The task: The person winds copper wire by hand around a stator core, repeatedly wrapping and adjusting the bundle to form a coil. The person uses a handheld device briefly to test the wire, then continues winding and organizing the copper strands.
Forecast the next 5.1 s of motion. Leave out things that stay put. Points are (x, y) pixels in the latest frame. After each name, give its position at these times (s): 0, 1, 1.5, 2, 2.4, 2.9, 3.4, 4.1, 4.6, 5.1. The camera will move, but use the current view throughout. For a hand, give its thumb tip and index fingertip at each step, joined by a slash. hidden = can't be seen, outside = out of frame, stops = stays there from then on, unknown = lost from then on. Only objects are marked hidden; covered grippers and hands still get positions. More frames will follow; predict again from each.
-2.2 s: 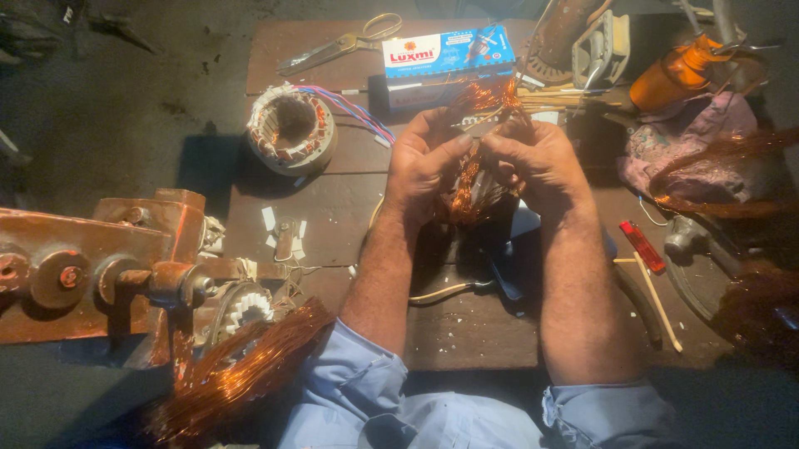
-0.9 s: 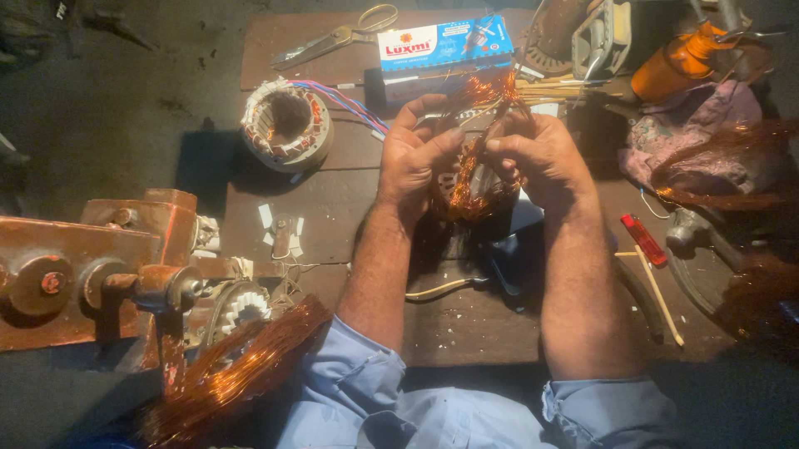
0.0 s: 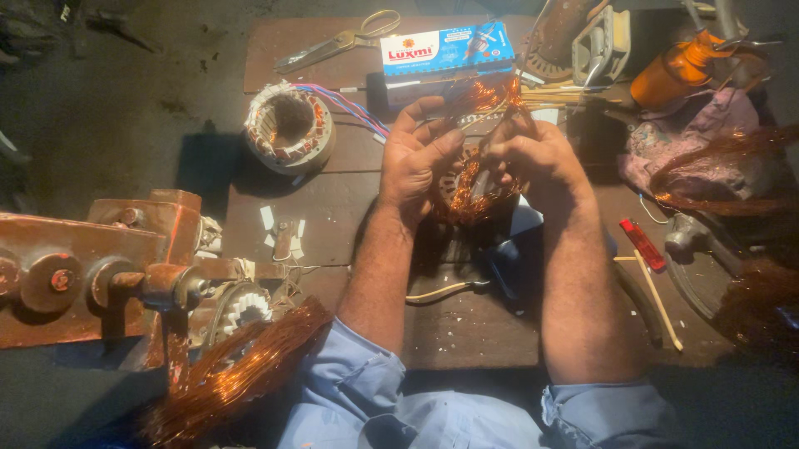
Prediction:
right hand: (498, 145)/(494, 146) (499, 128)/(491, 126) (512, 128)/(492, 116) (516, 125)/(500, 108) (515, 131)/(504, 99) (503, 123)/(498, 121) (500, 123)/(498, 120) (492, 144)/(492, 135) (501, 130)/(494, 122) (504, 124)/(491, 117)

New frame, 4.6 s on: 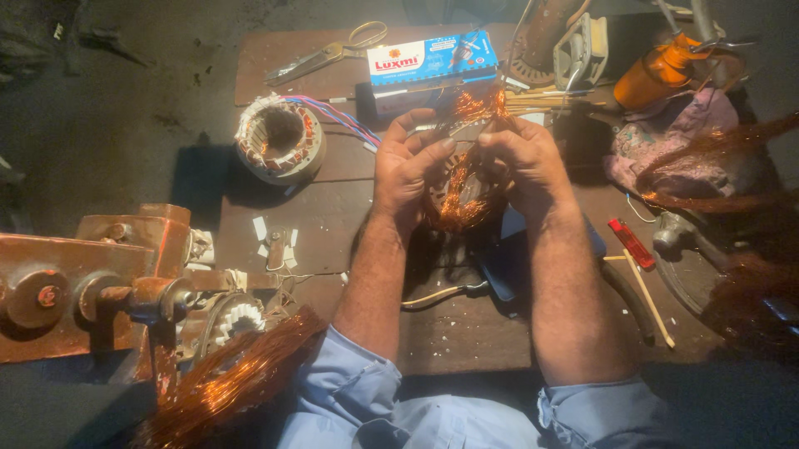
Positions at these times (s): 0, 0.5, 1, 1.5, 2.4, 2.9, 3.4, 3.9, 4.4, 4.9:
left hand: (449, 144)/(432, 110) (452, 148)/(435, 112) (461, 148)/(442, 115) (465, 154)/(448, 118) (445, 134)/(451, 126) (450, 136)/(461, 129) (449, 137)/(460, 131) (459, 141)/(468, 129) (442, 131)/(445, 131) (455, 132)/(462, 131)
right hand: (489, 135)/(482, 127) (491, 129)/(479, 123) (494, 120)/(486, 98) (486, 130)/(481, 123) (515, 132)/(496, 117) (497, 146)/(483, 132) (489, 139)/(477, 131) (496, 130)/(481, 121) (496, 144)/(477, 132) (487, 126)/(476, 120)

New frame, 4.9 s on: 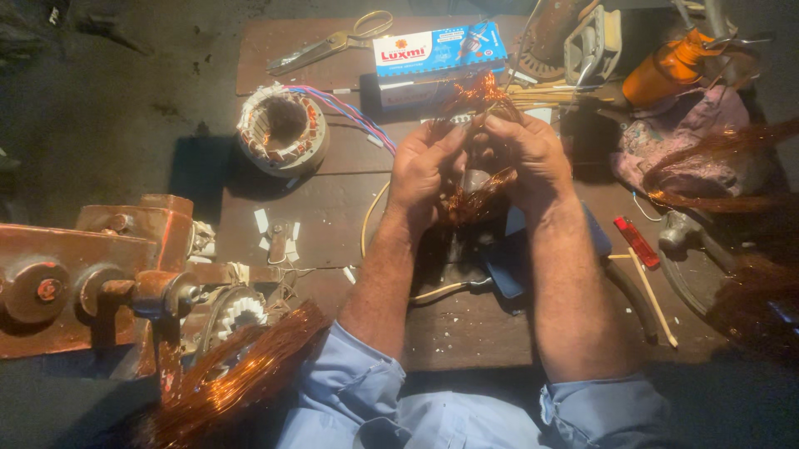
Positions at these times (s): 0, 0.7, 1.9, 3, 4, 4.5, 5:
left hand: (461, 126)/(468, 125) (442, 122)/(447, 120) (441, 136)/(452, 127) (431, 128)/(436, 128) (450, 139)/(456, 133) (465, 145)/(462, 142) (453, 145)/(455, 141)
right hand: (494, 120)/(482, 114) (502, 124)/(482, 109) (508, 130)/(487, 114) (490, 146)/(479, 113) (490, 130)/(478, 120) (482, 136)/(474, 117) (483, 132)/(474, 121)

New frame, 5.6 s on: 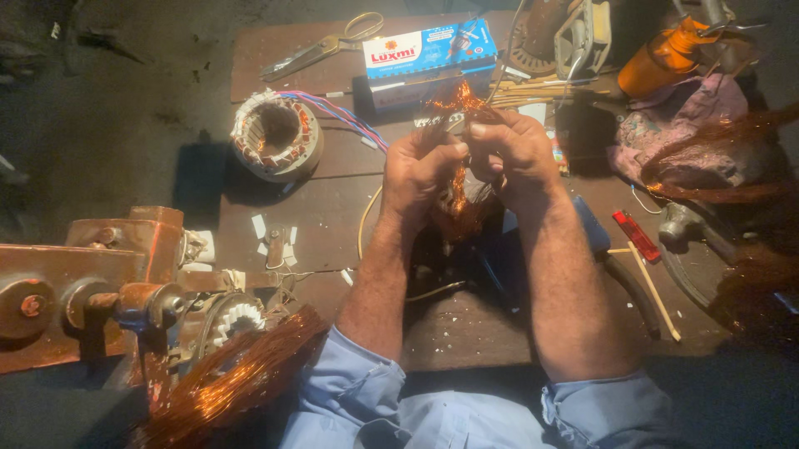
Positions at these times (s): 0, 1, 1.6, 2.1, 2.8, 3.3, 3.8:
left hand: (457, 147)/(458, 149) (451, 140)/(453, 125) (458, 143)/(459, 131) (464, 145)/(464, 139) (474, 173)/(476, 159) (470, 163)/(469, 161) (459, 151)/(456, 149)
right hand: (479, 128)/(469, 126) (478, 133)/(469, 119) (478, 130)/(468, 113) (491, 130)/(476, 120) (500, 103)/(488, 99) (493, 129)/(486, 130) (487, 149)/(485, 142)

